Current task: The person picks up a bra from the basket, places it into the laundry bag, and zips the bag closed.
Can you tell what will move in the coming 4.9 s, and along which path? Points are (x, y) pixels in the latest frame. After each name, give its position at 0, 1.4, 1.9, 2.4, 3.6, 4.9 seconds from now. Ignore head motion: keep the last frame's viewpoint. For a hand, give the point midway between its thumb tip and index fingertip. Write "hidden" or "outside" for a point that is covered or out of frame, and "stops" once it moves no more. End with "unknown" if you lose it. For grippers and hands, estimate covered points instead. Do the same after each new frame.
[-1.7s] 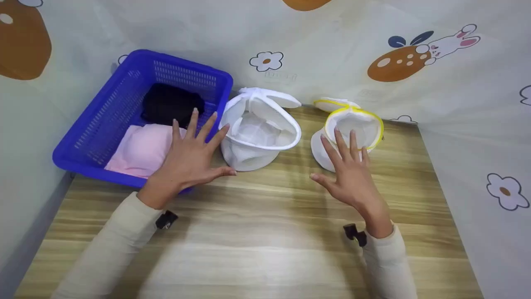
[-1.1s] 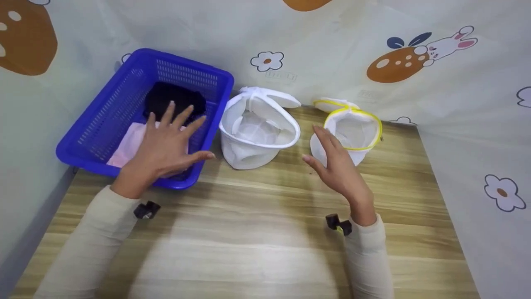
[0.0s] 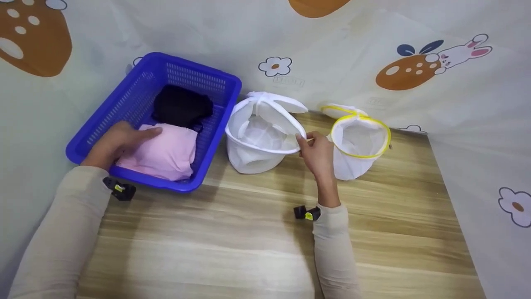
pink bra: (162, 151) (169, 153) (168, 151) (163, 147) (200, 97) (274, 127)
white mesh laundry bag with white trim: (263, 136) (265, 140) (265, 141) (266, 141) (268, 141) (267, 148)
left hand: (144, 136) (160, 151) (160, 148) (153, 141) (188, 94) (264, 126)
right hand: (296, 138) (298, 134) (300, 134) (301, 135) (301, 136) (305, 129)

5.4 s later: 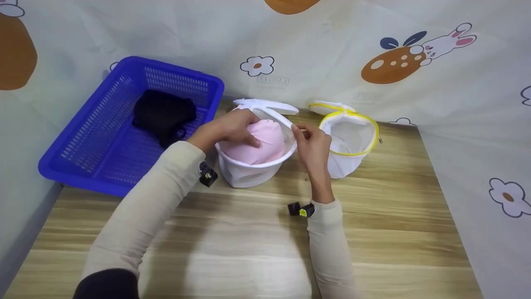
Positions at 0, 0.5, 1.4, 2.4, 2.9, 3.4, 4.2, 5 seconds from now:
left hand: (255, 143) (257, 146) (263, 146) (258, 144) (256, 133) (241, 130) (231, 137) (224, 145)
right hand: (291, 128) (291, 127) (294, 125) (296, 126) (296, 126) (297, 127) (302, 129) (304, 130)

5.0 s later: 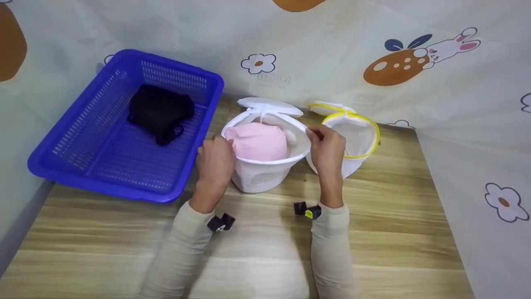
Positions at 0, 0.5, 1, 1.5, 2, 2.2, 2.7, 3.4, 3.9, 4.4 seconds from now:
left hand: (224, 144) (220, 137) (215, 134) stops
right hand: (305, 131) (305, 133) (303, 136) (303, 118) (296, 114) (293, 114) (291, 122) (288, 117) (284, 127) (288, 119)

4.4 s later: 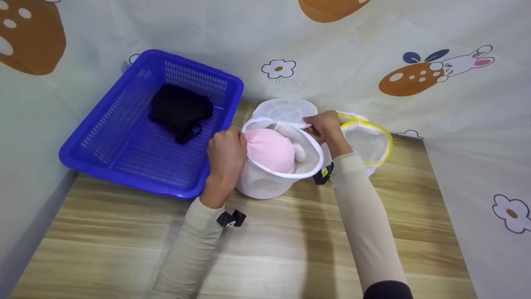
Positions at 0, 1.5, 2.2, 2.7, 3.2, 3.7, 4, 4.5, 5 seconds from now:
right hand: (303, 124) (319, 111) (327, 115) (328, 119) (329, 122) (331, 126) (331, 128) (330, 133) (326, 137)

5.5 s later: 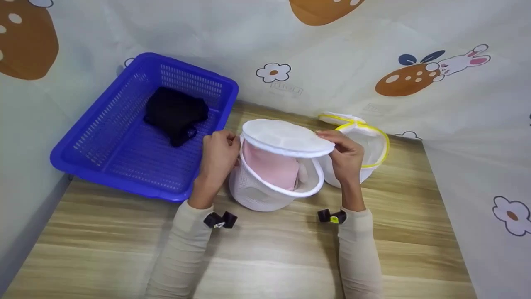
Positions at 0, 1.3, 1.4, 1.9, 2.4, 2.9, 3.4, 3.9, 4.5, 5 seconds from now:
white mesh laundry bag with white trim: (276, 164) (276, 166) (276, 166) (274, 167) (274, 169) (273, 169) (276, 170) (276, 171) (275, 174) (278, 182)
left hand: (235, 141) (240, 142) (240, 142) (239, 143) (240, 143) (241, 143) (247, 141) (274, 133) (293, 147) (289, 148)
right hand: (319, 143) (315, 162) (319, 159) (306, 140) (300, 150) (307, 153) (307, 150) (307, 149) (304, 149) (298, 150)

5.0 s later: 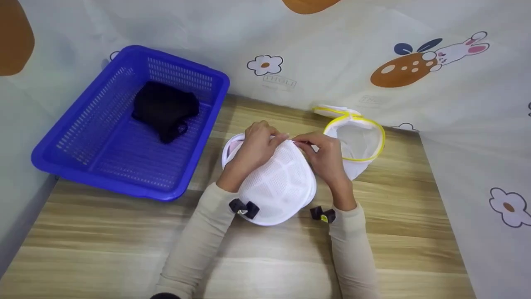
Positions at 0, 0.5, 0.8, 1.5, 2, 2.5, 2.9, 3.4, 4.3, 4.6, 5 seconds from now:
white mesh laundry bag with white trim: (271, 178) (266, 184) (265, 183) (265, 181) (265, 182) (264, 180) (263, 179) (263, 179) (262, 177) stops
left hand: (282, 143) (276, 150) (276, 147) (274, 145) (274, 146) (270, 143) (268, 141) (266, 140) (261, 137) stops
right hand: (292, 144) (286, 147) (286, 147) (289, 148) (289, 149) (291, 149) (294, 149) (295, 149) (298, 151) stops

